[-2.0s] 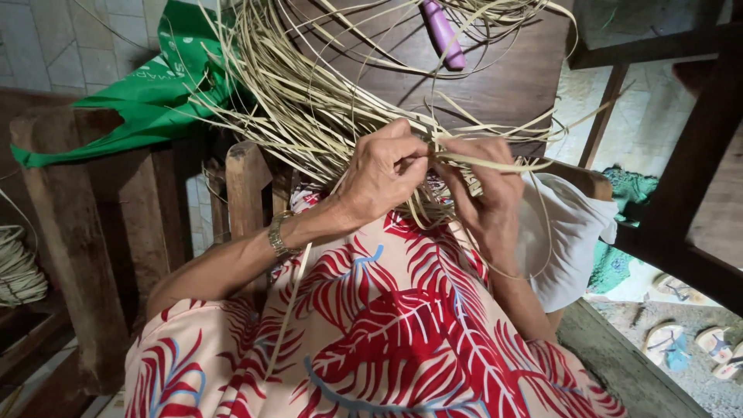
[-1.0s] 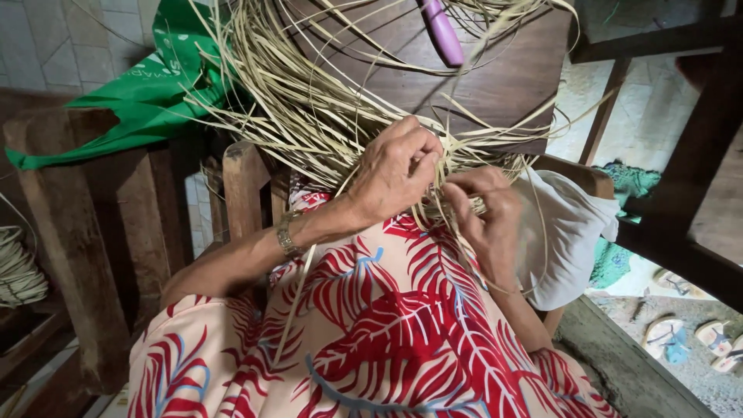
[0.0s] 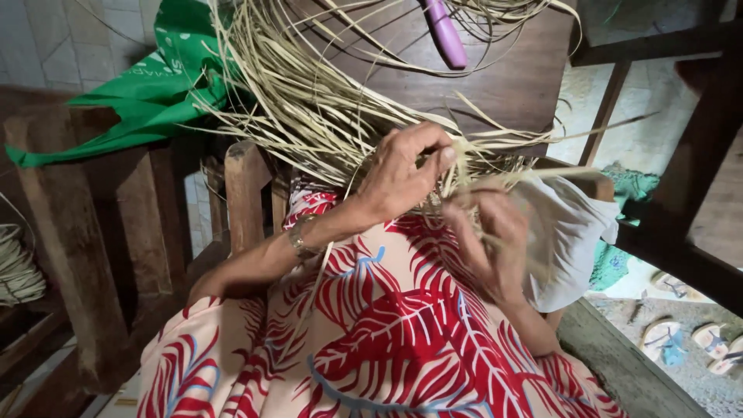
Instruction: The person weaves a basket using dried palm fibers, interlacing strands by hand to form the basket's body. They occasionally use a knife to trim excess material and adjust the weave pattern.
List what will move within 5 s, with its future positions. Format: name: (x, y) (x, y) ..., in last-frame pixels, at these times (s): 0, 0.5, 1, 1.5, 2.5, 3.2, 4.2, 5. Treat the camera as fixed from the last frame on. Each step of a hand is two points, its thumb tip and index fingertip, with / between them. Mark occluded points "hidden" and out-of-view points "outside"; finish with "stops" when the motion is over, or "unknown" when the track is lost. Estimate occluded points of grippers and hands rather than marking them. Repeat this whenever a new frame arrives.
partly woven palm fiber basket with long loose strands: (353, 127) (361, 131) (366, 133) (362, 139) (368, 134) (361, 130) (375, 135) (361, 127)
left hand: (450, 155)/(451, 163) (451, 167)/(448, 170) (452, 177)/(451, 174) (453, 189)/(448, 191) (454, 180)/(452, 185) (451, 170)/(448, 168) (483, 203)/(472, 208) (422, 178)/(419, 180)
right hand: (446, 202)/(459, 208) (486, 168)/(490, 166) (467, 178)/(472, 178) (487, 133)/(489, 136) (463, 200)/(470, 196) (488, 169)/(482, 158) (552, 236)/(551, 245) (443, 186)/(445, 187)

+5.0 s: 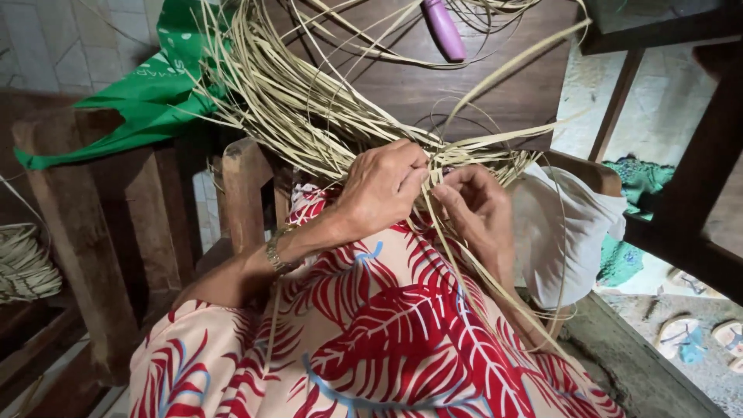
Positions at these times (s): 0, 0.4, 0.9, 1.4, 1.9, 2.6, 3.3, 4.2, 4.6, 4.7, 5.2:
left hand: (418, 178)/(415, 179) (417, 177)/(416, 179) (414, 176)/(419, 178) (420, 168)/(428, 176) (430, 178)/(430, 178) (429, 171)/(436, 171) (431, 165)/(434, 167) (439, 184)/(435, 184) (440, 177)/(438, 179) (439, 176)/(442, 179) (434, 180)/(432, 183)
right hand: (438, 186)/(441, 187) (444, 180)/(440, 185) (441, 194)/(451, 170) (437, 201)/(442, 183) (437, 192)/(436, 187) (455, 158)/(454, 157) (449, 179)/(447, 173) (463, 161)/(467, 148) (455, 199)/(468, 177) (460, 202)/(462, 190) (577, 192)/(545, 184)

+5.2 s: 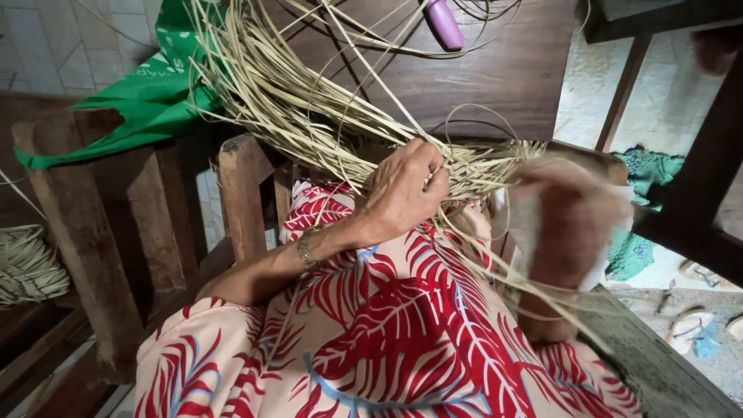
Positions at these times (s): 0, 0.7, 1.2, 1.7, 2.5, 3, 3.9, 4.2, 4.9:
partly woven palm fiber basket with long loose strands: (358, 124) (356, 125) (356, 123) (358, 124) (341, 118) (355, 125) stops
left hand: (435, 174)/(433, 178) (440, 169)/(442, 164) (440, 172)/(436, 175) (455, 169)/(433, 168) (431, 144)/(422, 148) (421, 171)/(426, 174) (417, 184)/(424, 186) (418, 187)/(425, 186) (431, 179)/(425, 180)
right hand: (582, 185)/(549, 178) (444, 176)/(450, 161) (447, 192)/(455, 184) (537, 245)/(539, 234) (457, 173)/(454, 156) (512, 204)/(510, 190) (445, 193)/(449, 188) (437, 186)/(431, 178) (438, 200)/(441, 196)

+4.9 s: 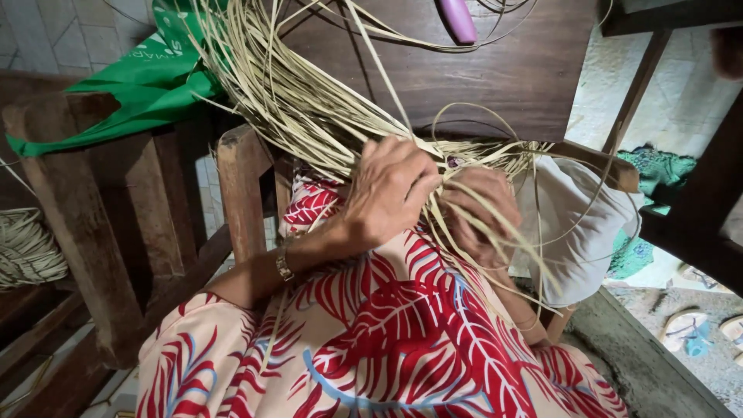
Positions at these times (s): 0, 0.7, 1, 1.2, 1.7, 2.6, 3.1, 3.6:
left hand: (435, 180)/(428, 181) (437, 187)/(436, 185) (430, 186)/(424, 185) (427, 180)/(426, 182) (434, 170)/(437, 177) (445, 175)/(436, 182) (449, 176)/(440, 184) (445, 183)/(433, 187)
right hand: (441, 202)/(445, 197) (440, 176)/(443, 174) (443, 160)/(443, 159) (449, 157)/(451, 147) (457, 184)/(455, 178) (469, 176)/(471, 180) (453, 199)/(462, 197) (483, 195)/(477, 188)

